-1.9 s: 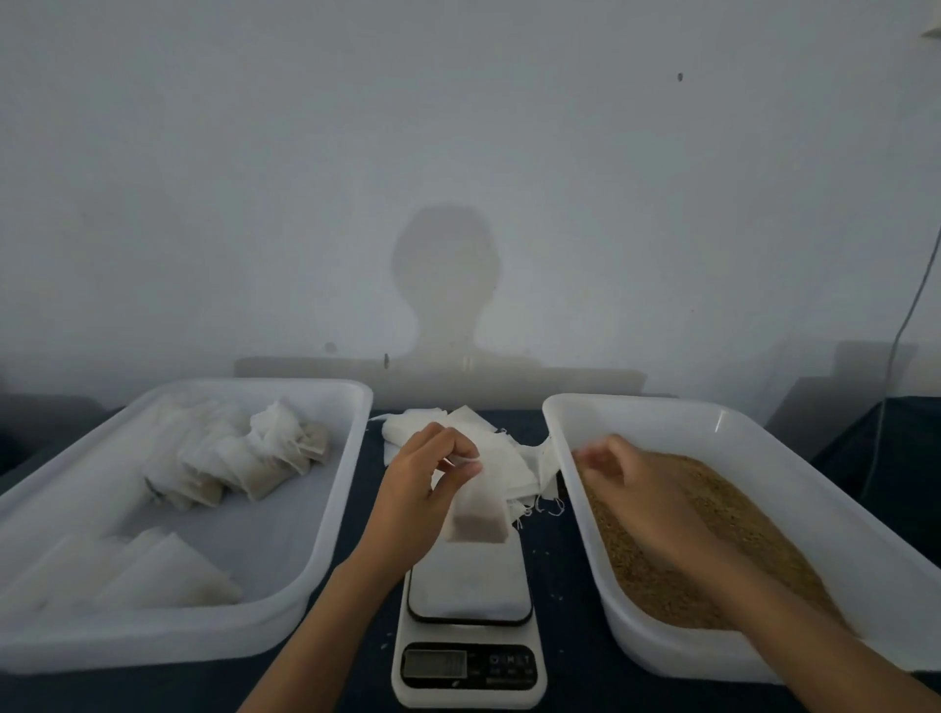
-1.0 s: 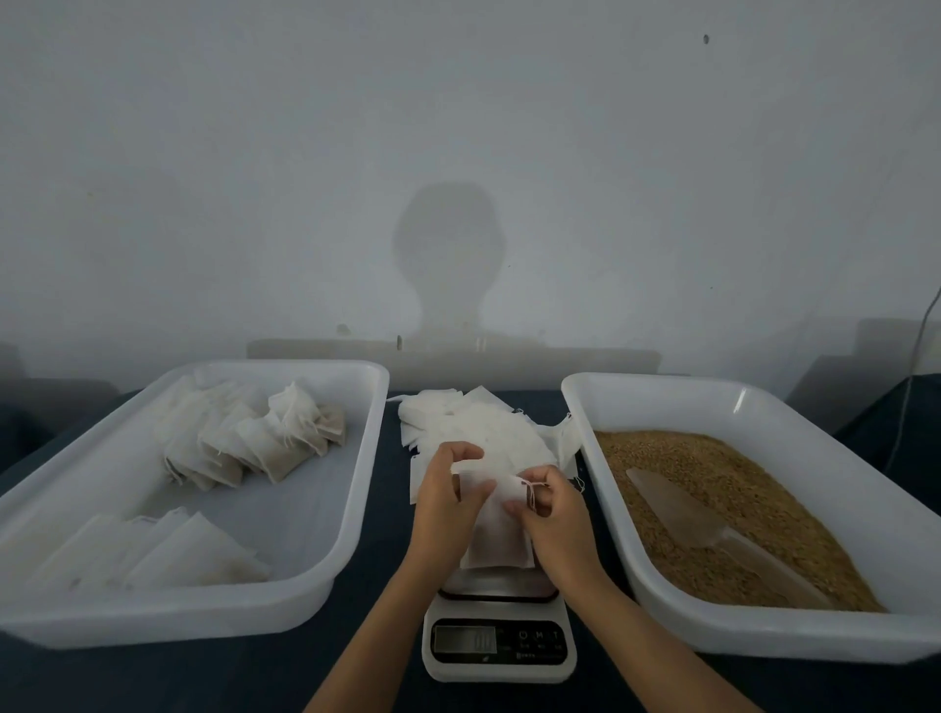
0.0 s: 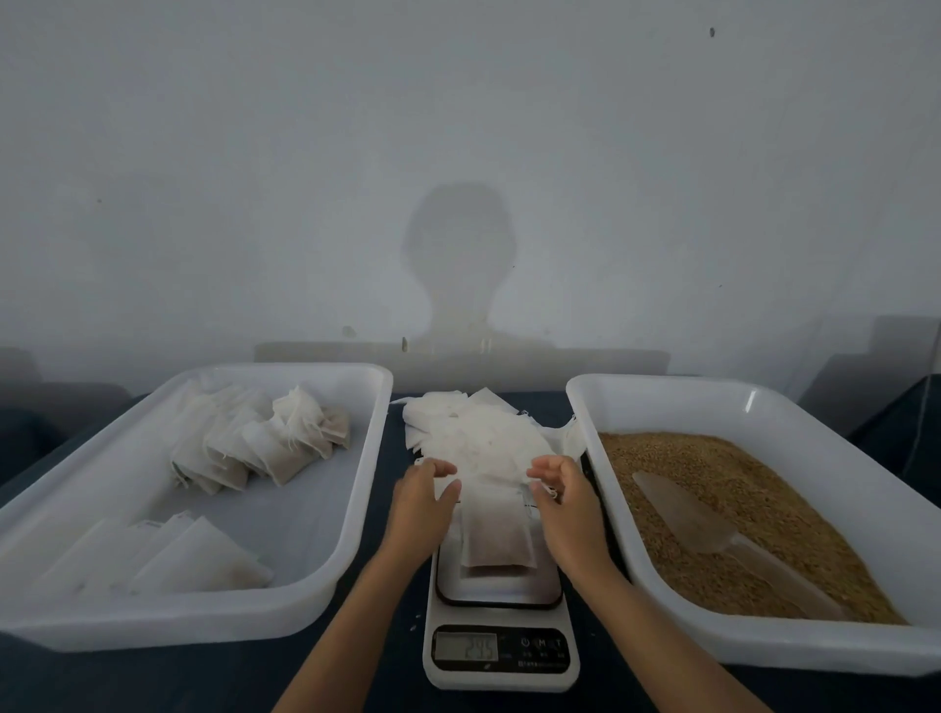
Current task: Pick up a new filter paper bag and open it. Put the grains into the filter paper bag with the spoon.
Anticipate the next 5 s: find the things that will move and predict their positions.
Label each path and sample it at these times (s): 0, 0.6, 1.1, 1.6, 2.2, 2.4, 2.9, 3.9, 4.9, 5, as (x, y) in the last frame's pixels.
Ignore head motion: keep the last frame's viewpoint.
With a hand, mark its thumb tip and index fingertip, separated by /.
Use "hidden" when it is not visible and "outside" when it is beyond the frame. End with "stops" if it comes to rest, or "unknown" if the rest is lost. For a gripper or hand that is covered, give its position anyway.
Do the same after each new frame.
white filter paper bag: (496, 525) (497, 518) (455, 480) (249, 535) (240, 572) (235, 549) stops
white filter paper bag: hidden hidden hidden hidden hidden hidden hidden (495, 420) (545, 456) (538, 473)
left hand: (455, 478)/(454, 465) (480, 473)/(476, 473) (451, 436)/(431, 452) (248, 502)/(243, 494) (263, 515)/(235, 474) (311, 432)/(296, 438) (490, 458)/(475, 462) (511, 484)/(503, 477) (550, 469)/(546, 479) (535, 466)/(538, 476)
right hand: (531, 482)/(529, 463) (512, 471)/(514, 481) (461, 429)/(461, 439) (291, 514)/(278, 515) (235, 543)/(244, 530) (399, 419)/(383, 423) (504, 456)/(533, 431) (509, 429)/(502, 424) (543, 418)/(543, 459) (534, 429)/(533, 470)

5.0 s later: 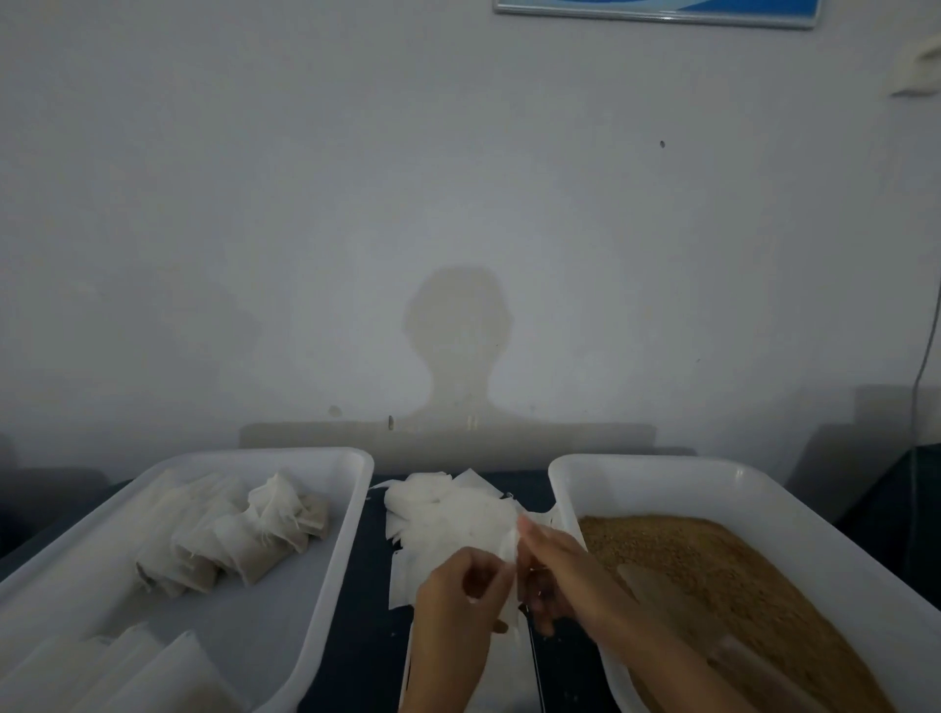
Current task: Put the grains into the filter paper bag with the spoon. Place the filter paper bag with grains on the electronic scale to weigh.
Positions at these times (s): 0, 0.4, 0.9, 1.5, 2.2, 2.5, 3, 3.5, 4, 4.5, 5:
white filter paper bag: (510, 576) (510, 599) (508, 603) (509, 605) (511, 580) (606, 532) (663, 606) (668, 610) (640, 577) (659, 576) (689, 610)
clear plastic scoop: (706, 635) (706, 635) (706, 635) (706, 635) (706, 635) (706, 635) (721, 643) (805, 629) (703, 643) (761, 595) (806, 600)
left hand: (507, 568)/(510, 579) (501, 583)/(506, 590) (510, 584)/(507, 589) (501, 575)/(508, 596) (502, 561)/(499, 568) (597, 532)/(607, 549) (688, 585)/(681, 599) (679, 616)/(680, 618) (642, 589)/(647, 570) (651, 598)/(668, 573) (688, 609)/(681, 602)
right hand: (504, 528)/(506, 573) (501, 558)/(495, 585) (503, 561)/(496, 586) (501, 555)/(497, 595) (519, 543)/(519, 580) (617, 530)/(619, 569) (725, 646)/(757, 664) (857, 622)/(863, 598) (752, 636)/(750, 635) (824, 633)/(840, 612) (897, 638)/(915, 613)

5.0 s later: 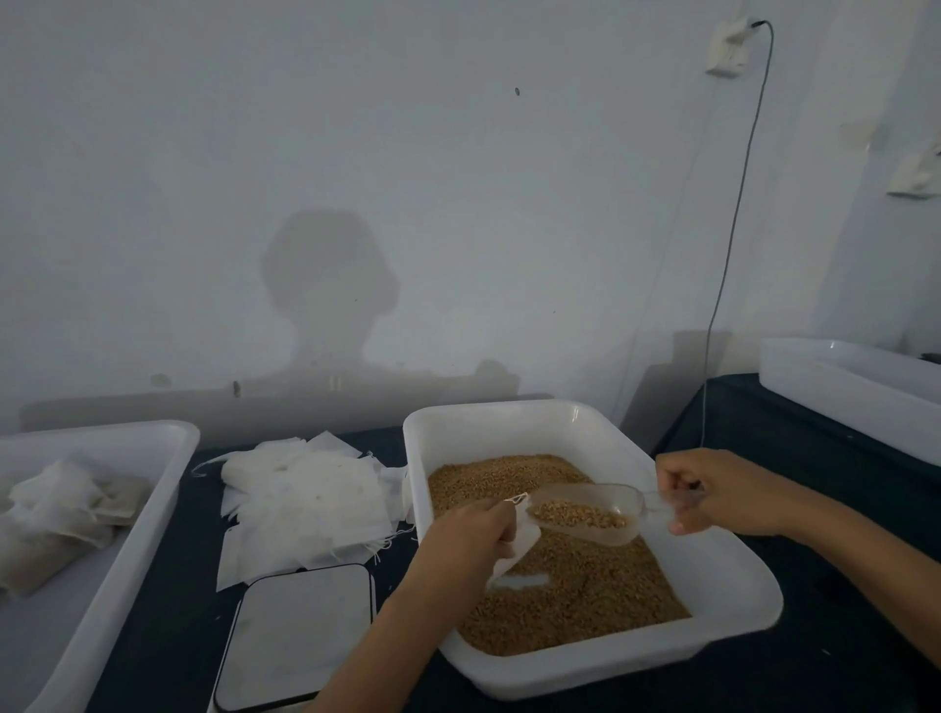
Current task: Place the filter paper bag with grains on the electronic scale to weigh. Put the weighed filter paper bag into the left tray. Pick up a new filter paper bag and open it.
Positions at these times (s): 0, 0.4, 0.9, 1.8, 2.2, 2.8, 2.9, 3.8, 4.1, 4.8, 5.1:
white filter paper bag: (515, 538) (513, 567) (504, 590) (496, 548) (493, 549) (493, 562) (492, 568) (490, 569) (490, 517) (329, 514) (283, 538)
clear plastic scoop: (603, 513) (595, 519) (589, 512) (605, 567) (542, 604) (590, 509) (583, 506) (579, 505) (580, 505) (498, 555) (500, 560)
left hand: (514, 537)/(509, 532) (528, 543)/(527, 537) (526, 547)/(524, 541) (486, 520)/(498, 514) (480, 517)/(496, 511) (488, 528)/(497, 532) (491, 531)/(498, 536) (486, 523)/(499, 526) (463, 481)/(471, 489) (306, 471)/(306, 483) (262, 492)/(260, 499)
right hand: (665, 531)/(677, 510) (653, 517)/(660, 489) (643, 490)/(639, 463) (650, 550)/(647, 528) (592, 584)/(590, 572) (652, 520)/(659, 496) (642, 513)/(649, 489) (641, 514)/(650, 491) (620, 543)/(631, 529) (516, 560)/(536, 518) (311, 529)/(319, 503)

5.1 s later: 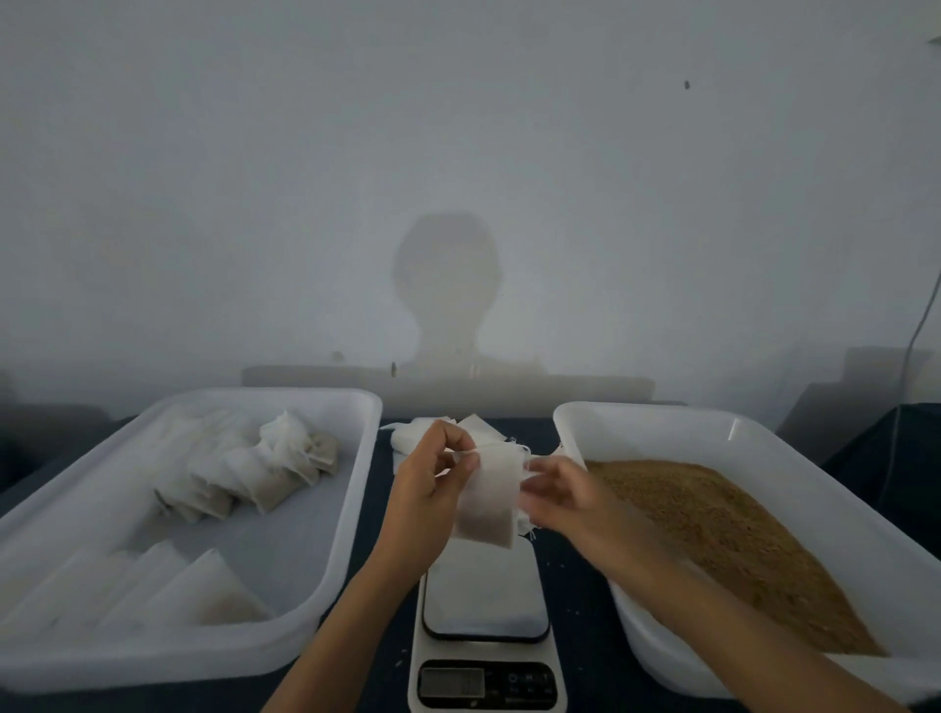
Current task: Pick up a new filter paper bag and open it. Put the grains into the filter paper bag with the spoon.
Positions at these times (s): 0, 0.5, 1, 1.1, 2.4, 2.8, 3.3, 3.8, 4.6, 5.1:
white filter paper bag: (488, 497) (488, 532) (488, 558) (488, 558) (490, 556) (462, 505) (278, 537) (230, 590) stops
left hand: (470, 455)/(473, 460) (484, 519)/(467, 492) (470, 531)/(463, 508) (461, 526)/(452, 503) (482, 523)/(467, 511) (458, 478)/(455, 475) (257, 492)/(261, 495) (226, 577)/(204, 585) (416, 463)/(409, 466) (485, 491)/(481, 495)
right hand: (513, 493)/(515, 472) (499, 530)/(492, 530) (510, 544)/(500, 519) (519, 541)/(513, 511) (518, 533)/(518, 510) (479, 470)/(477, 459) (273, 477)/(259, 476) (237, 609)/(254, 545) (457, 436)/(440, 438) (500, 514)/(511, 481)

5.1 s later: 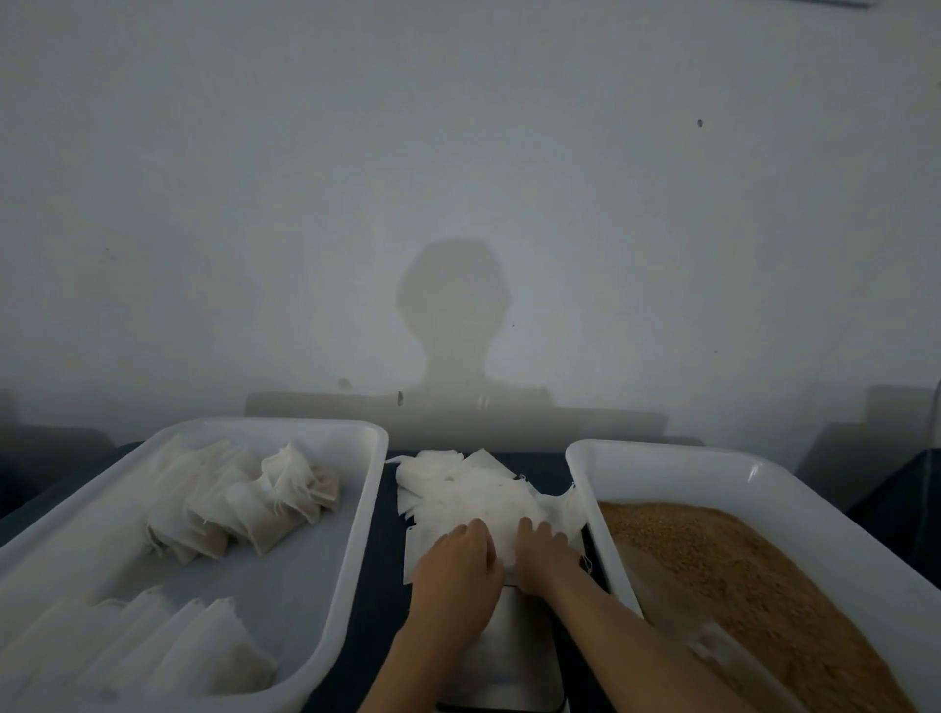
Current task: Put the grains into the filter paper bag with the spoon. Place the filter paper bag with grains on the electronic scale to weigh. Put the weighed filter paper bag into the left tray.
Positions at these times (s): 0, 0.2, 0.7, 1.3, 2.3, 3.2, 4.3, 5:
white filter paper bag: hidden hidden (520, 517) (550, 563) (725, 583) (738, 639) (692, 616) (687, 615)
clear plastic scoop: (691, 625) (691, 625) (691, 625) (691, 625) (691, 625) (801, 611) (810, 587) (806, 594)
left hand: (496, 539)/(491, 544) (483, 547)/(478, 551) (516, 539)/(499, 531) (556, 565)/(547, 576) (735, 554)/(707, 553) (701, 603)/(727, 592) (691, 592)/(681, 556) (700, 578)/(695, 565)
right hand: (509, 560)/(521, 523) (513, 556)/(521, 526) (507, 487)/(526, 498) (538, 541)/(544, 568) (712, 522)/(719, 562) (856, 611)/(850, 596) (897, 609)/(920, 613) (885, 602)/(901, 587)

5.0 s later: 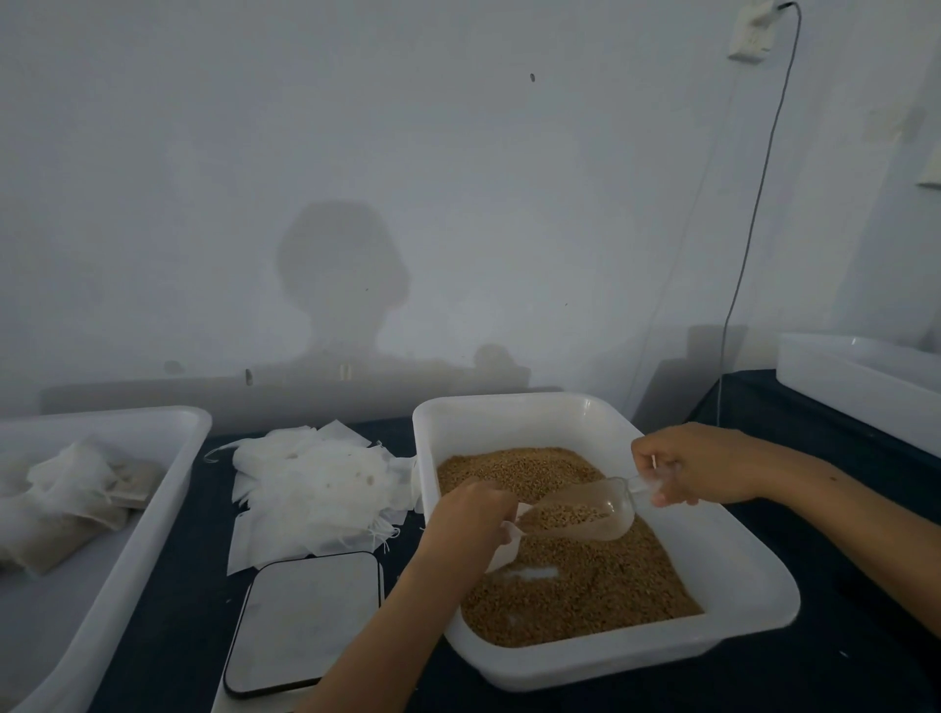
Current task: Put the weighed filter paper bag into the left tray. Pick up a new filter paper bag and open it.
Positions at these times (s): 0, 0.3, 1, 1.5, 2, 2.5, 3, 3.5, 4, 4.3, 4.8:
white filter paper bag: (504, 547) (503, 550) (506, 554) (506, 551) (500, 478) (436, 473) (303, 519) (302, 565) (313, 580) stops
clear plastic scoop: (594, 509) (591, 505) (592, 502) (595, 501) (592, 487) (556, 534) (555, 542) stops
left hand: (514, 512)/(514, 501) (513, 513)/(513, 502) (514, 514)/(510, 506) (504, 508)/(503, 508) (477, 444)/(475, 455) (403, 436)/(407, 452) (287, 473)/(288, 482) (275, 532)/(274, 538) (299, 557)/(296, 534) (280, 559)/(277, 532) (233, 556)/(236, 533)
right hand: (645, 503)/(655, 489) (639, 496)/(646, 480) (638, 490)/(643, 471) (644, 492)/(652, 477) (623, 511)/(631, 512) (577, 537)/(592, 507) (328, 490)/(339, 512) (326, 531)/(329, 550) (342, 549)/(336, 557) (356, 551)/(352, 520) (384, 544)/(371, 510)

